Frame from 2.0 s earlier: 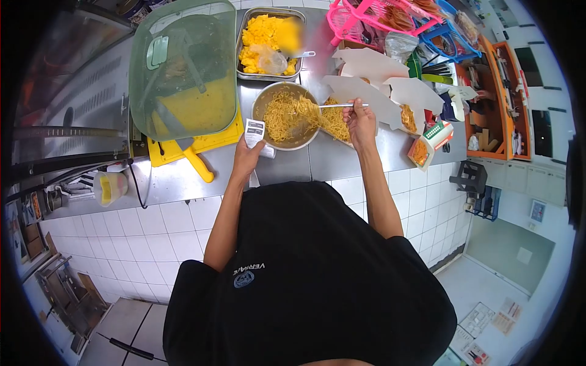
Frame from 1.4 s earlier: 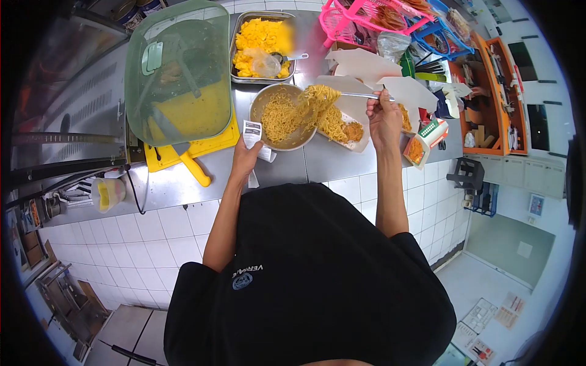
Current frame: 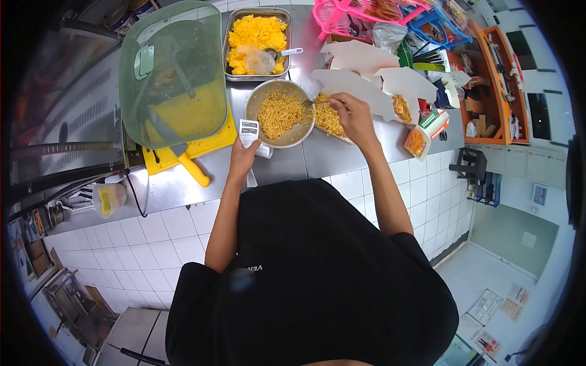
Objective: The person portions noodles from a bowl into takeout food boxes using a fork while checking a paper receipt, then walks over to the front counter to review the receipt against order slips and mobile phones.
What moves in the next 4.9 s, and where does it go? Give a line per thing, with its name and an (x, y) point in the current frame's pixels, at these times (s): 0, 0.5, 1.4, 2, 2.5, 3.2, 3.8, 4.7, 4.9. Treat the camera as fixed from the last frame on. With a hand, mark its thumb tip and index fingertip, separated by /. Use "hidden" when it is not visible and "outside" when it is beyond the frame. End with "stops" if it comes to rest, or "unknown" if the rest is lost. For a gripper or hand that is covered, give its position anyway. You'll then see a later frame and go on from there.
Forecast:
metal fork: (322, 103) (351, 99) (339, 135) (361, 123) (350, 116) (314, 107) (299, 113) (315, 106) (311, 105)
left hand: (259, 138)/(255, 130) (258, 140)/(254, 132) (257, 144)/(252, 135) (257, 147)/(254, 139) (256, 147)/(253, 139) (258, 146)/(253, 135) (257, 147)/(253, 143) (250, 145)/(243, 138) (252, 140)/(242, 128)
right hand: (334, 101)/(332, 99) (363, 79)/(360, 87) (365, 140)/(356, 139) (386, 127)/(378, 126) (370, 117)/(365, 117) (329, 99)/(326, 99) (324, 105)/(314, 110) (341, 100)/(330, 105) (323, 100)/(316, 103)

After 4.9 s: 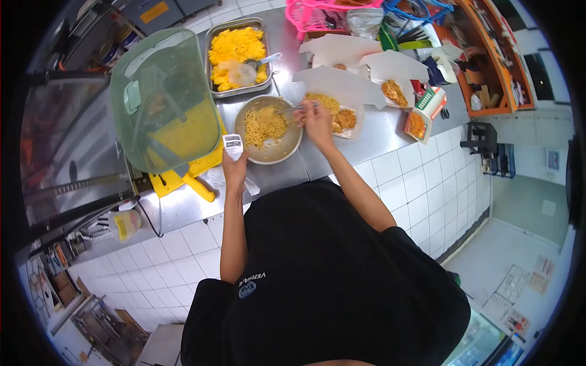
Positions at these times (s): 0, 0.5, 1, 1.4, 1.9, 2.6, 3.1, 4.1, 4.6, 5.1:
steel mixing bowl: (268, 129) (301, 121) (407, 117) (415, 127) (409, 125) (414, 122) (414, 121) (416, 120) (415, 115) (418, 112)
metal fork: (295, 109) (320, 113) (442, 90) (448, 86) (416, 85) (413, 111) (423, 77) (424, 83) (427, 99) (415, 78)
white paper receipt: (233, 147) (258, 145) (377, 138) (393, 143) (390, 142) (398, 138) (397, 139) (399, 140) (399, 135) (400, 130)
left hand: (246, 152)/(236, 142) (275, 150)/(261, 139) (393, 143)/(380, 135) (406, 148)/(395, 139) (403, 146)/(391, 139) (409, 142)/(399, 135) (410, 140)/(399, 136) (413, 141)/(401, 137) (413, 137)/(400, 132) (414, 132)/(399, 128)
right hand: (306, 101)/(300, 105) (339, 100)/(330, 109) (459, 80)/(452, 85) (462, 76)/(457, 80) (423, 79)/(418, 79) (420, 96)/(415, 103) (436, 70)/(428, 74) (436, 76)/(431, 78) (437, 89)/(433, 93) (436, 76)/(430, 77)

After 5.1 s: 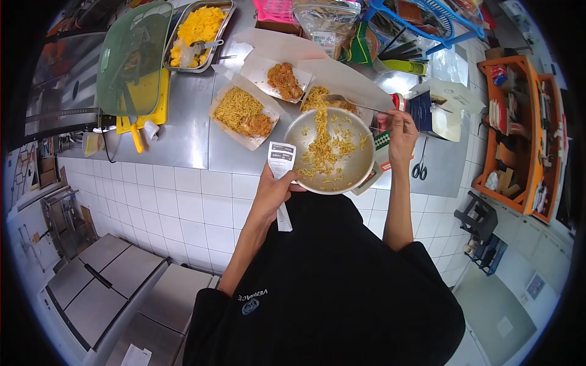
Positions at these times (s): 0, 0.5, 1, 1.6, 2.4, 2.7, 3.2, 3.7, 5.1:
steel mixing bowl: (329, 150) (331, 150) (331, 155) (324, 161) (329, 167) (321, 176) (311, 168) (321, 158) (191, 124)
metal fork: (359, 104) (359, 109) (359, 101) (356, 108) (344, 109) (349, 92) (345, 105) (360, 145) (225, 118)
white paper receipt: (281, 161) (280, 160) (278, 164) (273, 169) (276, 173) (272, 182) (263, 179) (274, 169) (165, 149)
left hand: (297, 172)/(288, 159) (297, 171)/(288, 158) (298, 174)/(289, 162) (290, 179)/(282, 168) (292, 186)/(284, 174) (288, 192)/(280, 180) (279, 187)/(271, 174) (291, 180)/(281, 166) (168, 152)/(158, 141)
right hand: (396, 113)/(388, 112) (394, 112)/(385, 112) (394, 105)/(385, 105) (390, 108)/(380, 110) (369, 102)/(363, 105) (370, 95)/(365, 95) (364, 104)/(359, 104) (396, 128)/(389, 134) (248, 118)/(240, 112)

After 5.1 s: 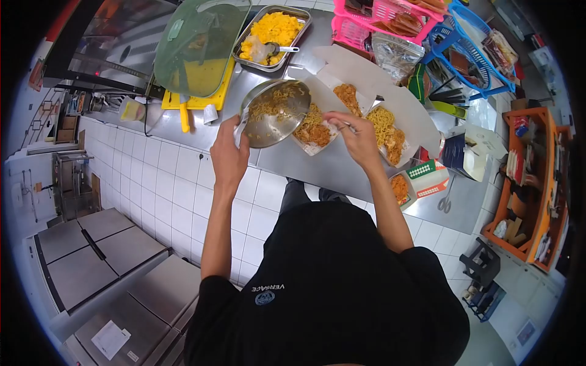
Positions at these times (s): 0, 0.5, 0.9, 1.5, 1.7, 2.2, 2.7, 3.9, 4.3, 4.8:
steel mixing bowl: (276, 113) (273, 98) (284, 88) (290, 89) (290, 88) (285, 90) (287, 87) (281, 100) (283, 100) (283, 95)
metal fork: (311, 116) (312, 102) (320, 108) (320, 125) (320, 117) (333, 105) (328, 109) (283, 135) (290, 126) (313, 123)
white paper receipt: (241, 128) (243, 98) (254, 94) (255, 100) (257, 98) (259, 86) (250, 93) (253, 124) (252, 122) (250, 116)
left hand: (243, 132)/(236, 118) (240, 107)/(241, 90) (247, 103)/(250, 85) (249, 98)/(254, 89) (250, 101)/(257, 81) (253, 97)/(257, 75) (253, 100)/(254, 77) (255, 125)/(252, 118) (254, 125)/(250, 118) (253, 116)/(252, 109)
right hand: (333, 122)/(327, 114) (335, 116)/(326, 106) (336, 123)/(332, 116) (334, 132)/(330, 126) (336, 129)/(332, 124) (349, 129)/(346, 122) (342, 130)/(340, 122) (286, 150)/(285, 148) (290, 146)/(292, 141) (326, 153)/(329, 135)

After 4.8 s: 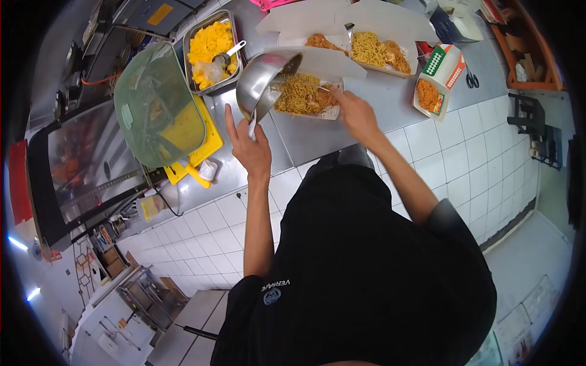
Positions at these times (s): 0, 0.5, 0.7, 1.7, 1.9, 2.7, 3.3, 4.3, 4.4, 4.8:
steel mixing bowl: (266, 84) (271, 76) (266, 74) (230, 101) (226, 110) (240, 172) (231, 189) (184, 218) (196, 206) (207, 184)
metal fork: (313, 88) (315, 73) (315, 65) (307, 84) (309, 79) (338, 85) (250, 194) (194, 212) (204, 209) (216, 190)
white paper receipt: (253, 126) (245, 115) (243, 115) (225, 146) (222, 156) (232, 211) (218, 222) (166, 241) (166, 236) (168, 194)
left hand: (255, 124)/(248, 119) (251, 116)/(243, 111) (248, 114)/(239, 111) (239, 139)/(223, 140) (237, 146)/(225, 149) (249, 198)/(242, 197) (237, 213)/(230, 209) (180, 236)/(178, 228) (180, 234)/(180, 223) (173, 191)/(178, 190)
right hand: (346, 106)/(336, 88) (355, 86)/(336, 72) (352, 80)/(336, 72) (332, 80)/(319, 79) (338, 74)/(322, 69) (373, 103)/(366, 93) (251, 192)/(258, 189) (194, 220)/(199, 207) (202, 213)/(208, 200) (216, 195)/(222, 182)

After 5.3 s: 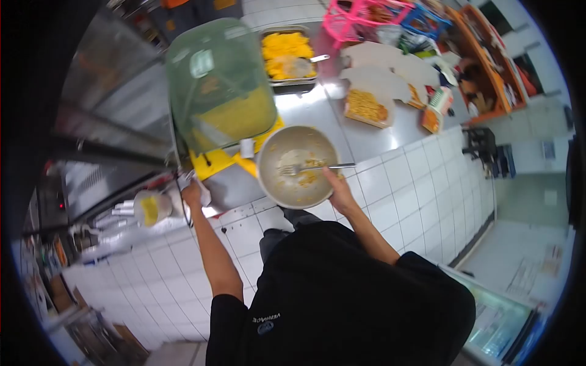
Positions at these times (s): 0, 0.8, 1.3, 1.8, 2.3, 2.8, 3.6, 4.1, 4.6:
steel mixing bowl: (298, 167) (285, 191) (368, 226) (453, 207) (473, 120) (464, 102) stops
metal fork: (317, 168) (303, 199) (378, 240) (460, 214) (479, 127) (471, 105) stops
white paper receipt: (190, 183) (189, 183) (204, 202) hidden hidden hidden hidden hidden hidden
left hand: (199, 179)/(192, 183) (204, 182)/(192, 179) (235, 207)/(221, 199) (337, 239)/(328, 241) (456, 147)/(452, 147) (464, 132)/(463, 127) (474, 126)/(470, 122) (455, 152)/(451, 150) (443, 130)/(429, 133)
right hand: (327, 168)/(318, 164) (313, 200)/(305, 194) (385, 245)/(374, 234) (462, 217)/(455, 212) (482, 127)/(475, 126) (475, 103)/(468, 106) (478, 110)/(469, 107) (467, 136)/(465, 139) (449, 72)/(445, 68)

